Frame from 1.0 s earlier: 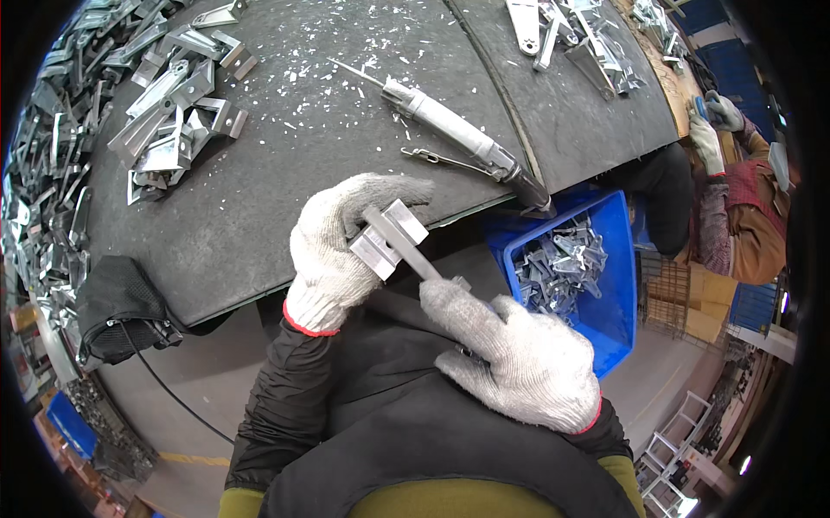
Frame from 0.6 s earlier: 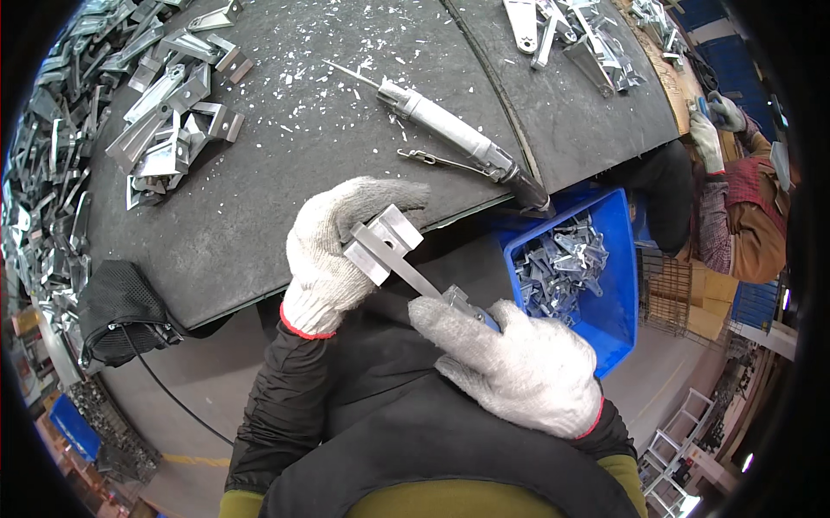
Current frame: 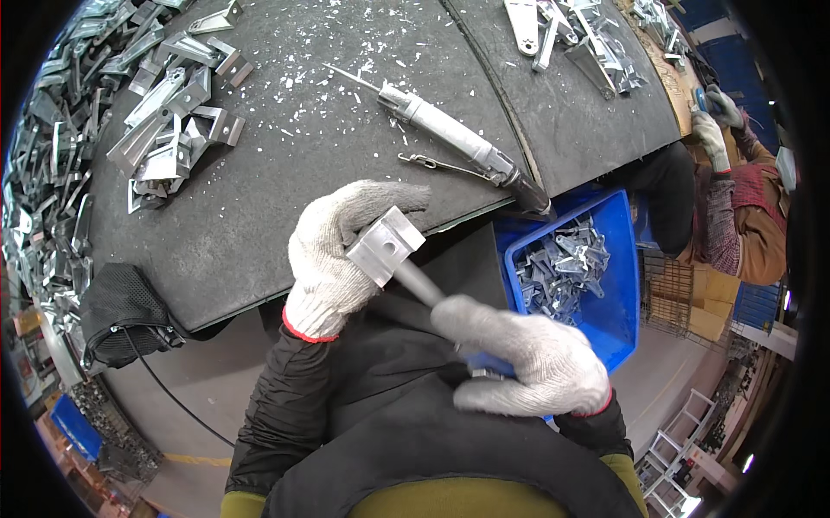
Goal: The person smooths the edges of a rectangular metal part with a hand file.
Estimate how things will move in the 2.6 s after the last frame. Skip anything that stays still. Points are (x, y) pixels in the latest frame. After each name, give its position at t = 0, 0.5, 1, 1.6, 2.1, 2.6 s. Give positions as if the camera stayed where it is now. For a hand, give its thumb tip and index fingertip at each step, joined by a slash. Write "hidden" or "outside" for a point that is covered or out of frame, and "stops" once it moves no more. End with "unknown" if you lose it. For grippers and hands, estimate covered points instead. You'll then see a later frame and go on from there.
rectangular silver metal bracket: (385, 246) (396, 233) (399, 228) (401, 224) (399, 221) (382, 245)
flat hand file with blue handle: (429, 294) (457, 258) (461, 256) (465, 258) (467, 238) (435, 284)
left hand: (406, 241)/(408, 187) (414, 217)/(418, 188) (415, 212)/(416, 187) (417, 218)/(417, 187) (408, 218)/(408, 182) (396, 236)/(408, 193)
right hand: (457, 412)/(436, 316) (484, 329)/(449, 285) (485, 330)/(453, 283) (489, 326)/(453, 280) (484, 328)/(459, 264) (458, 388)/(441, 296)

